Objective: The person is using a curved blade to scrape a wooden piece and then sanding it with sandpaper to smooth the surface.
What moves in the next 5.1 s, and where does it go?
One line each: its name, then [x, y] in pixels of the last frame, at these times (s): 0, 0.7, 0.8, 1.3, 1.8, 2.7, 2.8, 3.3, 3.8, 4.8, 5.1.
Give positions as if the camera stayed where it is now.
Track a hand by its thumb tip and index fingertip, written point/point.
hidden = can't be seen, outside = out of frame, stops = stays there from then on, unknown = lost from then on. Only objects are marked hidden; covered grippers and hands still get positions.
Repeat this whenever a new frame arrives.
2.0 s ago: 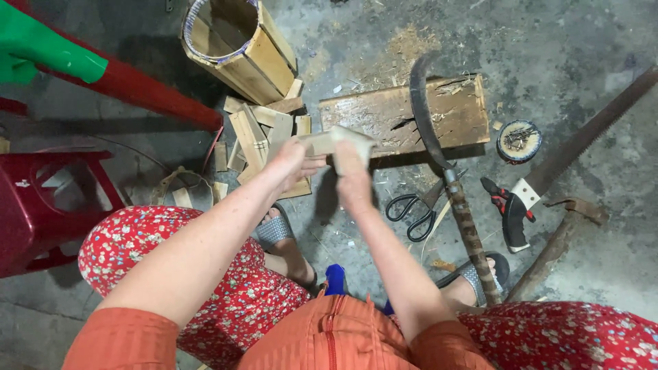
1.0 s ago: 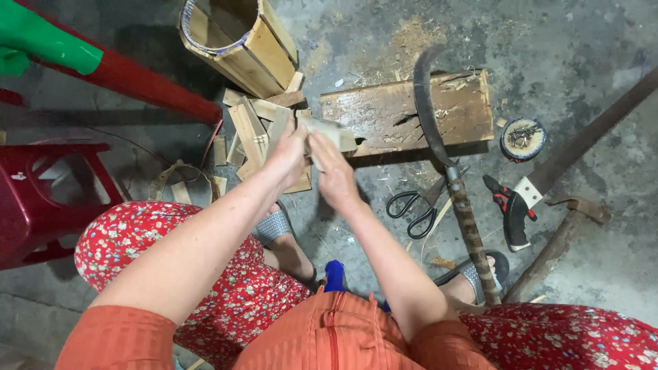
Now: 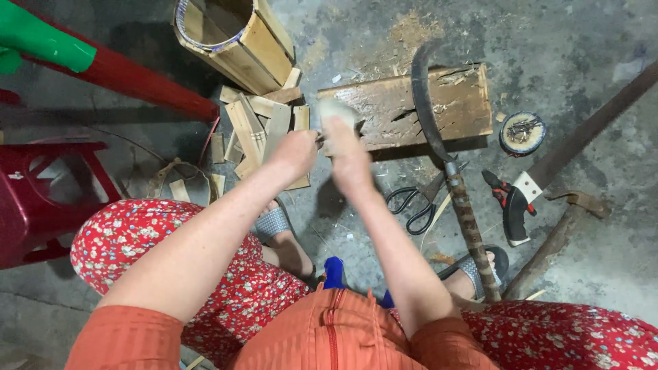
flat wooden slat: [321, 137] [335, 136] [331, 136] [332, 136] [332, 136] [307, 133] [310, 136] [329, 135] [326, 134] [395, 84] [361, 98]
sandpaper sheet: [337, 115] [384, 119] [362, 112] [335, 125] [363, 131] [326, 134] [336, 136] [366, 132] [355, 131] [375, 100] [430, 70]
left hand: [314, 149]/[312, 150] [312, 149]/[315, 147] [312, 146]/[314, 146] [311, 149]/[309, 152] [312, 150]/[322, 139] [301, 114]/[278, 94] [298, 121]/[280, 101] [306, 123]/[294, 99] [310, 128]/[303, 93] [326, 80]/[358, 76] [307, 72]/[365, 63]
right hand: [351, 137]/[349, 104] [381, 147]/[375, 120] [362, 150]/[349, 121] [331, 151]/[310, 125] [355, 150]/[347, 130] [320, 159]/[311, 136] [331, 161]/[325, 145] [344, 151]/[337, 124] [352, 153]/[345, 128] [349, 133]/[348, 94] [407, 110]/[390, 66]

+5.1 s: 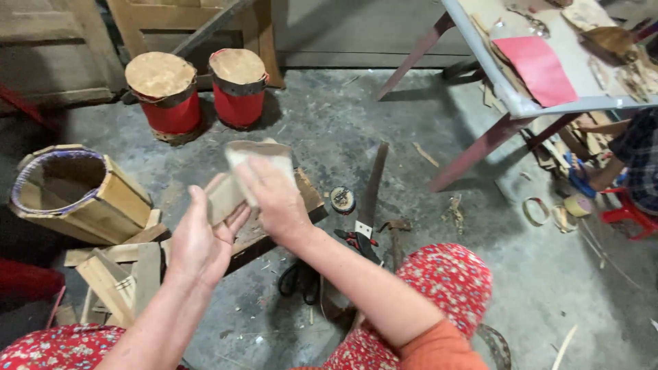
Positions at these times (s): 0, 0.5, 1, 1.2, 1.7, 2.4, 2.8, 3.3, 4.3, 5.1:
flat wooden slat: [228, 191] [256, 161] [272, 195] [265, 189] [278, 203] [266, 182] [269, 177] [282, 189] [278, 200] [273, 201]
sandpaper sheet: [261, 166] [264, 179] [303, 164] [282, 182] [291, 180] [283, 196] [289, 191] [320, 145] [288, 200] [321, 168]
left hand: [189, 184]/[224, 173] [218, 187]/[231, 179] [264, 215]/[268, 188] [263, 223]/[257, 190] [280, 237]/[274, 197] [251, 212]/[250, 183] [256, 212]/[254, 181] [270, 213]/[266, 185] [277, 225]/[277, 202] [272, 231]/[277, 208]
right hand: [258, 190]/[239, 169] [270, 205]/[242, 185] [302, 189]/[284, 164] [285, 204]/[268, 185] [301, 205]/[271, 190] [284, 223]/[261, 205] [298, 212]/[270, 203] [326, 168]/[316, 147] [304, 208]/[283, 197] [332, 180]/[317, 162]

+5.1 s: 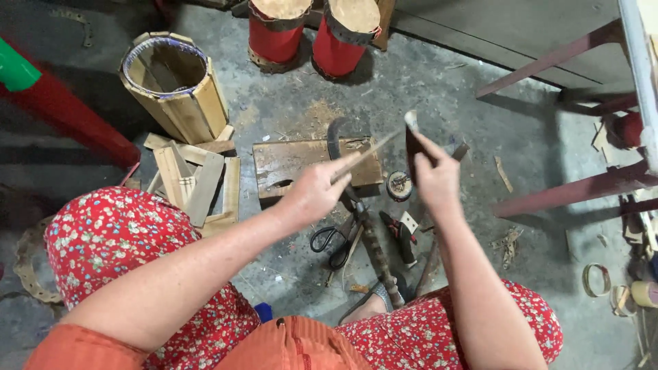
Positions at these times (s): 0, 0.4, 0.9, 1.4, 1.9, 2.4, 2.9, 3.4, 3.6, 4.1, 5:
flat wooden slat: [365, 155] [357, 140] [366, 143] [373, 150] [386, 161] [395, 153] [363, 147] [372, 149] [367, 161] [361, 172] [303, 158]
sandpaper sheet: [414, 142] [429, 154] [363, 175] [367, 166] [436, 140] [456, 142] [401, 143] [366, 174] [425, 143] [400, 150] [361, 165]
left hand: [353, 184]/[365, 164] [347, 167]/[359, 144] [346, 176]/[359, 149] [348, 187]/[361, 169] [352, 183]/[379, 167] [336, 146]/[352, 143] [337, 147]/[349, 147] [335, 150]/[350, 158] [340, 155]/[353, 157] [348, 199]/[356, 164] [295, 175]/[302, 170]
right hand: [420, 158]/[414, 134] [439, 157]/[446, 146] [364, 191]/[350, 170] [363, 192]/[353, 166] [435, 143]/[432, 132] [441, 144]/[447, 141] [404, 170]/[391, 141] [365, 200]/[341, 172] [426, 170]/[412, 144] [401, 175]/[384, 149] [367, 166]/[371, 160]

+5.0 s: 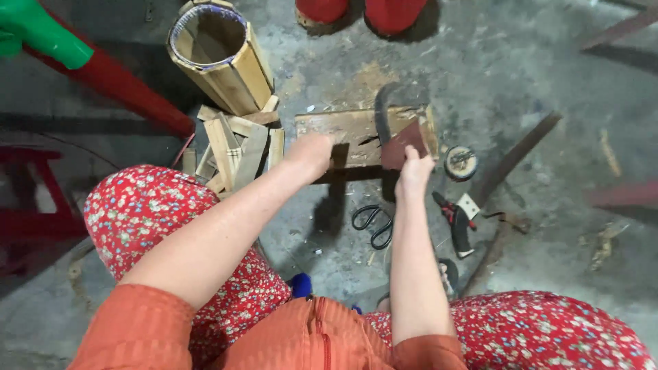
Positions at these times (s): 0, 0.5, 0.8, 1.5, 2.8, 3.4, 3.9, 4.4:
flat wooden slat: [334, 140] [323, 140] [316, 139] [312, 145] [248, 135] [247, 168] stops
sandpaper sheet: [404, 145] [316, 131] [324, 136] [343, 149] [301, 168] [305, 228] [314, 223] [314, 223]
wooden stave drum shell: [221, 58] [221, 58] [221, 58] [221, 58] [221, 58] [221, 58] [229, 79] [238, 52]
left hand: [325, 159]/[335, 153] [305, 157]/[303, 158] [306, 157]/[303, 161] [294, 160]/[298, 155] [241, 141]/[237, 134] [218, 115]/[188, 93] [241, 92]/[219, 74] [260, 65]/[240, 48]
right hand: [410, 147]/[416, 139] [319, 152]/[316, 130] [320, 150]/[313, 126] [326, 166]/[328, 140] [296, 182]/[281, 170] [290, 211]/[306, 203] [412, 188]/[425, 183] [406, 202]/[416, 195]

